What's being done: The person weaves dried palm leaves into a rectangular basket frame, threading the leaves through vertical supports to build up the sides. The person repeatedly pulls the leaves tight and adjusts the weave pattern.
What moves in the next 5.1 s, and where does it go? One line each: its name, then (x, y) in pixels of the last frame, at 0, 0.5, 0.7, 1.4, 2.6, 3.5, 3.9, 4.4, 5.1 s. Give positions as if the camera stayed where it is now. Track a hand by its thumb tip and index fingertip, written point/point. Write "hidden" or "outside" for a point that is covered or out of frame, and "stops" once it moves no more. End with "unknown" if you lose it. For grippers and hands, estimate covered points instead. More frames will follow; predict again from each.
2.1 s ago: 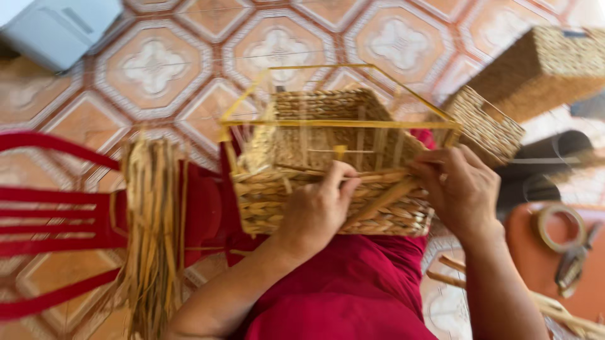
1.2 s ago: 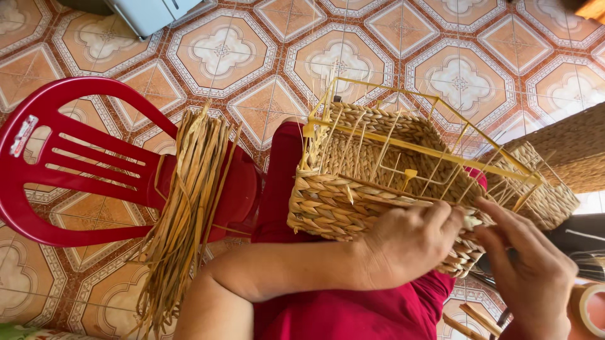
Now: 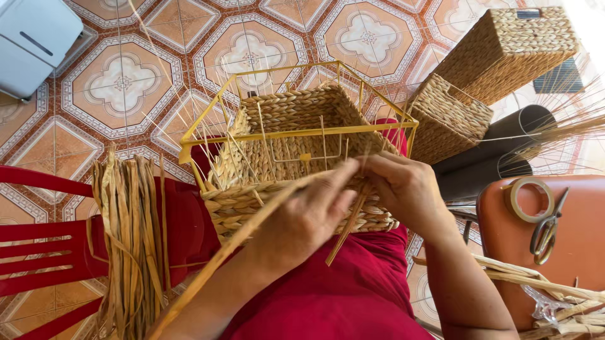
unfinished woven basket with yellow wire frame: (301, 159) (295, 157) (297, 156) (295, 152) (292, 146) (295, 148) (298, 144) stops
long dried palm leaf strip: (248, 229) (217, 218) (210, 220) (208, 245) hidden (337, 226) (196, 190) (188, 218) (189, 235)
short dried palm leaf strip: (348, 225) (352, 198) (349, 178) (338, 118) hidden hidden (312, 194) (319, 185) (296, 139)
left hand: (344, 195)/(342, 175) (347, 206)/(326, 186) (332, 191)/(323, 183) (344, 166)/(342, 164) (319, 182)/(328, 154) (323, 171)/(323, 159) (280, 181)/(267, 161) (300, 201)/(276, 177) (296, 186)/(279, 169)
right hand: (366, 171)/(357, 160) (367, 161)/(372, 146) (365, 172)/(363, 154) (356, 159)/(360, 149) (359, 153)/(361, 142) (341, 160)/(342, 143) (327, 163)/(324, 154) (332, 155)/(337, 143) (318, 159)/(320, 149)

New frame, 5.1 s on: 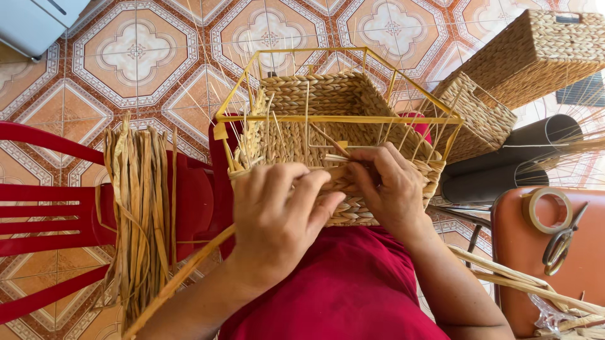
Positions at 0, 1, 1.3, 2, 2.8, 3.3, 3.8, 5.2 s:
unfinished woven basket with yellow wire frame: (331, 144) (331, 143) (330, 143) (322, 143) (345, 135) (339, 139) (316, 148) (338, 147)
long dried palm leaf strip: (219, 238) (233, 244) (336, 185) (322, 191) (260, 217) (260, 217) (260, 217) (341, 188)
long dried palm leaf strip: hidden hidden hidden hidden (126, 178) (109, 161) (236, 223) (234, 213)
left hand: (333, 196)/(319, 177) (336, 160)/(333, 154) (322, 163)/(322, 161) (311, 174)/(302, 170) (150, 178)/(137, 178) (109, 161)/(111, 161) (231, 230)/(228, 217) (335, 161)/(326, 163)
right hand: (352, 165)/(357, 156) (351, 177)/(342, 156) (360, 170)/(359, 155) (404, 168)/(400, 157) (451, 170)/(440, 166) (445, 165)/(443, 157) (357, 242)/(371, 214) (352, 167)/(354, 159)

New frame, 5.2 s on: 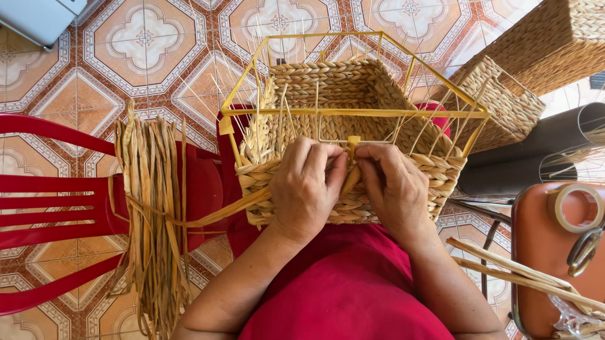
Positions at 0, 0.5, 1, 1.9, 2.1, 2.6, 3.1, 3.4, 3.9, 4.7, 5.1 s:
unfinished woven basket with yellow wire frame: (347, 137) (349, 137) (345, 133) (336, 137) (338, 138) (339, 137) (336, 137) (335, 134) (328, 133) (328, 133) (325, 138)
long dried palm leaf strip: (350, 181) (354, 179) (350, 183) (167, 232) (160, 214) (377, 245) (209, 171) (205, 174) (149, 188) (181, 185) (195, 204)
long dried palm leaf strip: (236, 206) (242, 208) (241, 210) (215, 223) (211, 240) (216, 237) (268, 218) (221, 230) (140, 203) (248, 200) (189, 214)
left hand: (344, 153)/(334, 154) (350, 155)/(344, 154) (342, 198)/(346, 159) (321, 193)/(314, 169) (322, 178)/(315, 168) (330, 170)/(327, 158) (265, 169)/(264, 157) (317, 188)/(316, 168) (260, 189)/(253, 168) (314, 154)/(306, 144) (293, 190)/(290, 171)
right hand: (362, 159)/(364, 150) (367, 158)/(365, 155) (370, 158)/(367, 154) (339, 165)/(338, 156) (338, 164)/(340, 154) (346, 165)/(350, 152) (334, 158)/(332, 155) (346, 157)/(345, 147) (310, 170)/(309, 151) (330, 158)/(327, 148) (313, 159)/(303, 151)

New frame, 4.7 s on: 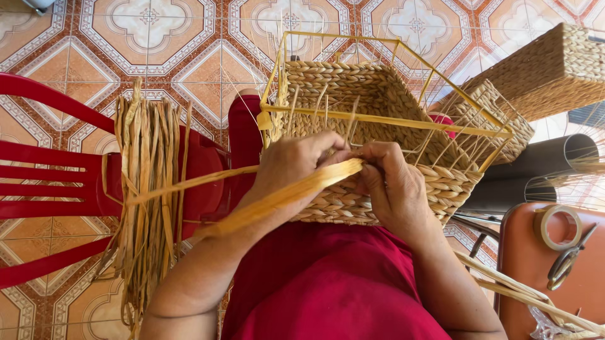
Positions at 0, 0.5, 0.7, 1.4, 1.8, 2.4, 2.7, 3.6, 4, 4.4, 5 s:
long dried palm leaf strip: (213, 177) (231, 198) (205, 188) (239, 150) (309, 174) (296, 109) (230, 207) (259, 174) (198, 166) (186, 159) (275, 171)
long dried palm leaf strip: (279, 198) (224, 207) (207, 195) (249, 211) (305, 182) (262, 225) (264, 256) (268, 178) (204, 134) (250, 166) (272, 179)
left hand: (350, 159)/(342, 148) (333, 192)/(337, 173) (305, 174)/(302, 154) (228, 155)/(215, 147) (302, 182)/(303, 163) (320, 161)/(327, 144) (328, 183)/(327, 167) (249, 193)/(262, 165) (299, 183)/(287, 171) (306, 160)/(301, 153) (255, 184)/(240, 178)
right hand: (365, 164)/(365, 154) (349, 163)/(341, 155) (338, 172)/(344, 162) (347, 158)/(355, 151) (348, 187)/(347, 162) (338, 160)/(339, 148) (332, 156)/(330, 149) (302, 190)/(304, 157) (317, 155)/(319, 147) (328, 152)/(326, 145) (311, 154)/(313, 149)

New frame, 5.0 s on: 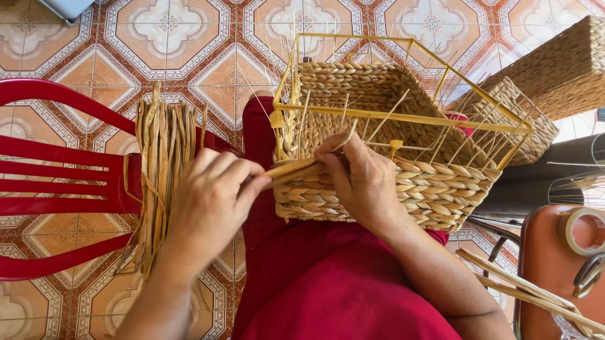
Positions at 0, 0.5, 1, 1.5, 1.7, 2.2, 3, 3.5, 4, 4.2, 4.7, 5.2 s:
long dried palm leaf strip: (288, 169) (216, 185) (232, 134) (336, 62) (232, 128) (253, 162) (253, 161) hidden hidden hidden (254, 185) (259, 188)
long dried palm leaf strip: (285, 177) (296, 171) (243, 217) (259, 227) (256, 240) (266, 221) (211, 142) (248, 181) (246, 178) (244, 179) (227, 174) (288, 203)
left hand: (269, 182)/(254, 176) (290, 180)/(284, 168) (224, 174)/(259, 188) (309, 155)/(307, 148) (300, 181)/(302, 164) (243, 164)/(229, 138) (213, 143)/(236, 141) (279, 116)/(265, 102) (282, 98)/(281, 93) (278, 104)/(280, 97) (280, 137)/(290, 127) (267, 125)/(272, 121)
right hand: (325, 152)/(327, 146) (329, 154)/(335, 141) (307, 166)/(307, 151) (326, 147)/(325, 138) (306, 149)/(307, 140) (306, 149)/(309, 142) (293, 154)/(292, 142) (297, 154)/(294, 142) (296, 151)/(294, 140) (296, 153)/(296, 135) (287, 159)/(287, 135) (278, 174)/(280, 140)

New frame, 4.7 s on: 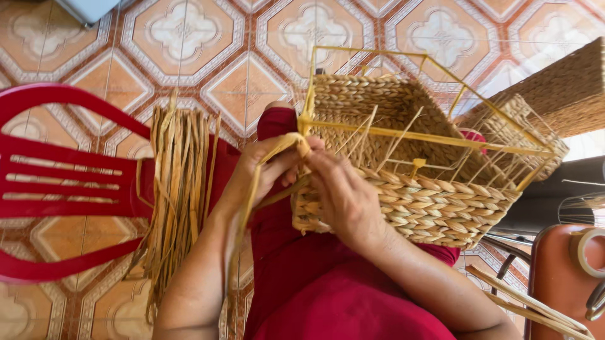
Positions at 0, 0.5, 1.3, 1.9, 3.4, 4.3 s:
unfinished woven basket with yellow wire frame: (405, 159) (410, 156) (407, 153) (405, 150) (404, 98) (382, 114)
long dried palm leaf strip: (274, 198) (278, 201) (262, 209) (258, 205) (513, 95) (459, 126)
long dried palm leaf strip: (251, 189) (309, 219) (251, 160) (233, 134) (430, 179) (417, 175)
left hand: (302, 153)/(313, 144) (290, 141)/(295, 138) (211, 132)/(225, 137) (243, 172)/(258, 177) (263, 54)/(264, 57) (304, 106)/(296, 90)
right hand: (312, 177)/(313, 153) (301, 191)/(305, 158) (466, 174)/(458, 171) (318, 166)/(312, 157) (582, 106)/(595, 114) (502, 129)/(509, 112)

